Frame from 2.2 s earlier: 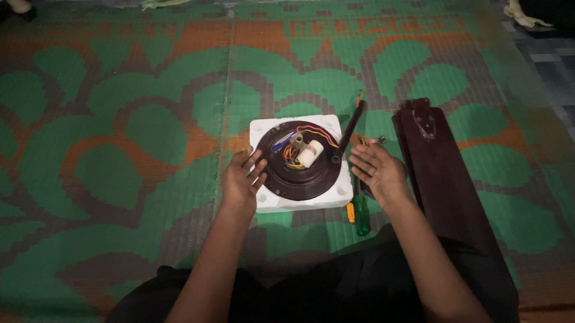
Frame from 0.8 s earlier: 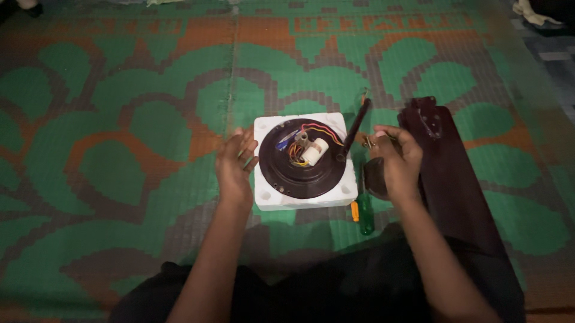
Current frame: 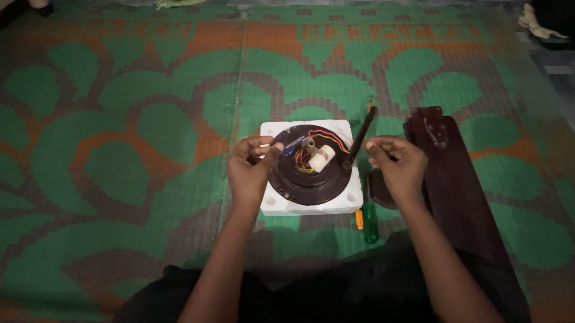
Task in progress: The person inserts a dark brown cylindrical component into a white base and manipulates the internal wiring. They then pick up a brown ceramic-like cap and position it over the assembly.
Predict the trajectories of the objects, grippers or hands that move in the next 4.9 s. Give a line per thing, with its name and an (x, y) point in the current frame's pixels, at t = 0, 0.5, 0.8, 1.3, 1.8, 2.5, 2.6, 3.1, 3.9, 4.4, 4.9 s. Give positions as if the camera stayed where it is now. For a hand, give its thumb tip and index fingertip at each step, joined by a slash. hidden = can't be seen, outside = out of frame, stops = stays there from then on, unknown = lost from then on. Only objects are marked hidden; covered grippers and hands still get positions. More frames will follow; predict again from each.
dark brown downrod pipe with wires: (361, 135) (361, 135) (361, 135) (360, 135) (384, 116) (393, 100) (394, 96) (374, 73) (342, 73) (332, 76) (320, 77)
left hand: (278, 147)/(270, 140) (277, 146)/(277, 145) (277, 152)/(280, 147) (286, 165)/(286, 154) (287, 165)/(285, 155) (291, 162)/(289, 155) (296, 160)/(296, 153) (301, 158)/(304, 148) (300, 164)/(300, 143) (300, 164)/(299, 143) (302, 165)/(298, 150)
right hand: (370, 146)/(372, 142) (369, 145)/(364, 144) (362, 145)/(357, 146) (357, 140)/(355, 143) (372, 132)/(371, 131) (376, 119)/(385, 112) (373, 118)/(384, 109) (347, 121)/(366, 94) (319, 127)/(329, 102) (319, 125)/(320, 101) (314, 131)/(308, 110)

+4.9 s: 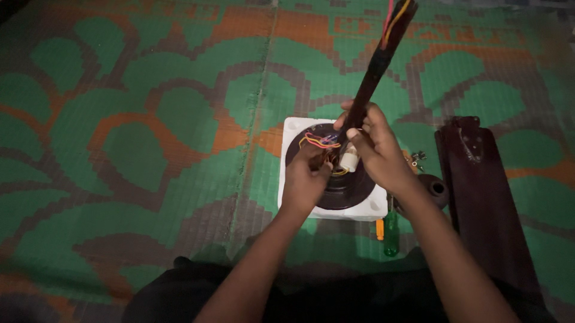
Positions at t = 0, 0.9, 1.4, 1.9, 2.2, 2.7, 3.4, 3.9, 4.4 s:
dark brown downrod pipe with wires: (375, 74) (369, 77) (365, 79) (362, 79) (364, 79) (364, 78) (360, 79) (363, 76) (365, 74)
left hand: (329, 165)/(325, 149) (327, 170)/(325, 161) (310, 165)/(303, 164) (359, 172)/(318, 150) (339, 178)/(331, 147) (328, 174)/(323, 148) (332, 179)/(324, 146) (342, 179)/(326, 146) (355, 173)/(319, 151)
right hand: (349, 132)/(345, 108) (341, 131)/(344, 112) (340, 132)/(343, 110) (337, 132)/(344, 112) (336, 132)/(346, 116) (333, 132)/(348, 114) (332, 133)/(350, 112) (335, 130)/(351, 113) (340, 132)/(345, 109)

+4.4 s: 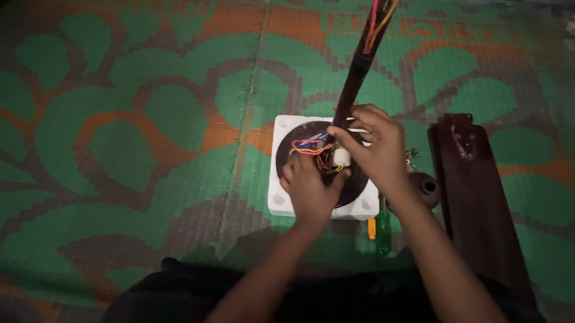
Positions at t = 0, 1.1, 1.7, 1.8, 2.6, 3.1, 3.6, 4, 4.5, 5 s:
small metal bolt: hidden hidden hidden hidden hidden hidden (384, 148) (350, 147) (343, 147) (341, 148)
left hand: (348, 172)/(311, 150) (333, 145)/(332, 121) (334, 146)/(329, 125) stops
right hand: (332, 131)/(337, 108) (332, 131)/(343, 113) (386, 110)/(383, 108) (389, 123)/(392, 119) (391, 158)/(386, 151) (388, 158)/(383, 150) (384, 148)/(382, 141) (359, 153)/(358, 137) (349, 151)/(352, 141) (343, 153)/(346, 143)

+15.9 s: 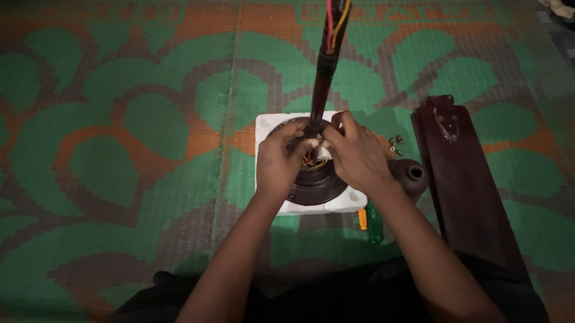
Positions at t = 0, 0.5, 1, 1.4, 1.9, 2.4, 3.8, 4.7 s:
right hand: (330, 146)/(324, 130) (329, 150)/(332, 138) (328, 139)/(330, 127) (335, 143)/(335, 135) (328, 147)/(330, 136) (326, 150)/(331, 137) (332, 142)/(326, 131) (324, 151)/(331, 137)

